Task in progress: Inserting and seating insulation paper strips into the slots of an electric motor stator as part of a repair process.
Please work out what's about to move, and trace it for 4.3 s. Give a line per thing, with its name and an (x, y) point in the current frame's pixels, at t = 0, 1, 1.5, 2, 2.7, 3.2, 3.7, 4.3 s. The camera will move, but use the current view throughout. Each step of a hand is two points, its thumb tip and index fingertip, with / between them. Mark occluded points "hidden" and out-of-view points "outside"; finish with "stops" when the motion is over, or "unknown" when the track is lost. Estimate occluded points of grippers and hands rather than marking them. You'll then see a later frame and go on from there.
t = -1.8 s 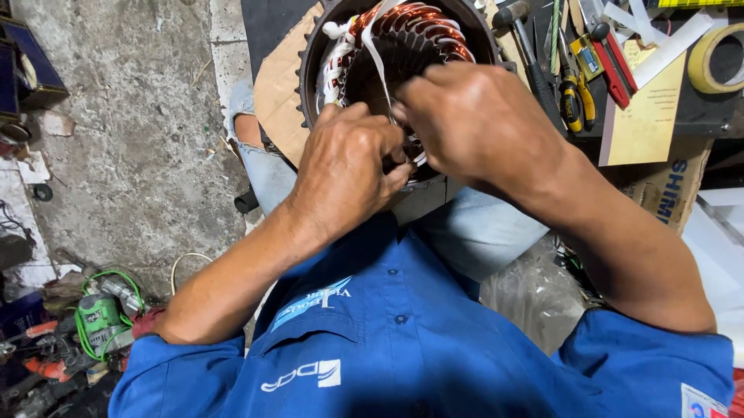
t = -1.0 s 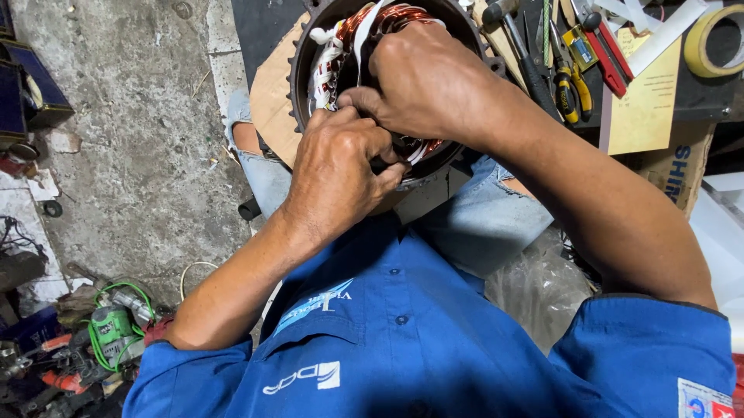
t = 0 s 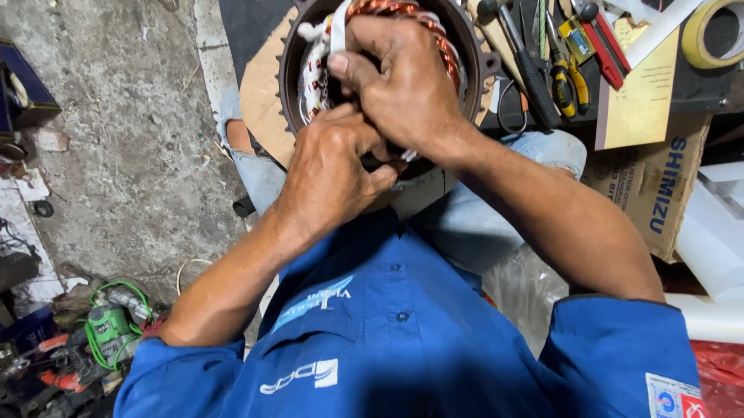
long white insulation strip: (338, 35) (356, 68) (383, 118) (365, 70) (375, 59) (378, 61) (373, 59) (367, 56)
small hammer with black handle: (520, 60) (520, 60) (520, 60) (520, 60) (574, 31) (517, 171) (494, 183) (478, 182)
left hand: (386, 169)/(376, 167) (367, 78)/(351, 91) (369, 82)/(361, 91) outside/(342, 26) outside outside/(348, 2) outside outside
right hand: (340, 65)/(346, 79) (311, 4)/(318, 9) unknown

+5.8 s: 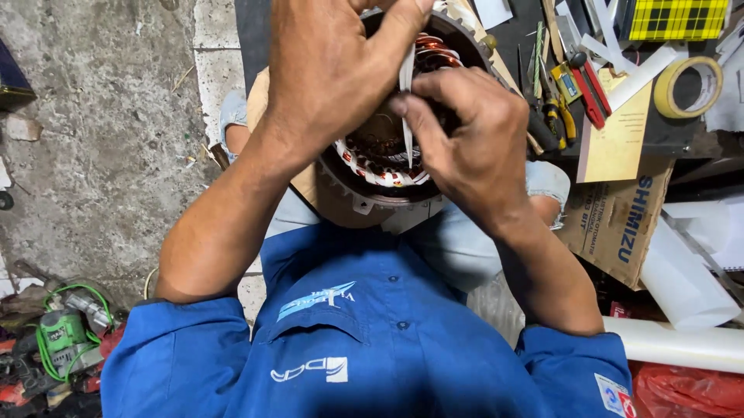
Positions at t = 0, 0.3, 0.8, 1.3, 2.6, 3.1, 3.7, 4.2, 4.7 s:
motor stator with copper windings: (405, 102) (405, 102) (405, 102) (405, 102) (405, 102) (405, 102) (399, 91) (391, 93) (378, 118)
long white insulation strip: (406, 81) (411, 80) (414, 73) (429, 76) (453, 126) (539, 153) (436, 183) (440, 26) (440, 26)
small hammer with black handle: (520, 102) (520, 102) (520, 102) (520, 102) (520, 102) (520, 102) (520, 102) (520, 102) (515, 84)
left hand: outside/(417, 15) outside/(404, 34) (417, 13)/(390, 52) (404, 161)/(394, 163) (432, 195)/(428, 168) (445, 194)/(425, 165) (443, 187)/(424, 169) (412, 195)/(395, 178) (382, 204)/(372, 198)
right hand: (402, 99)/(413, 94) (402, 91)/(417, 90) (409, 89)/(420, 90) (436, 98)/(439, 93) (479, 203)/(474, 207) (590, 117)/(608, 85) (481, 63)/(473, 11) (476, 81)/(475, 36) (484, 84)/(487, 80)

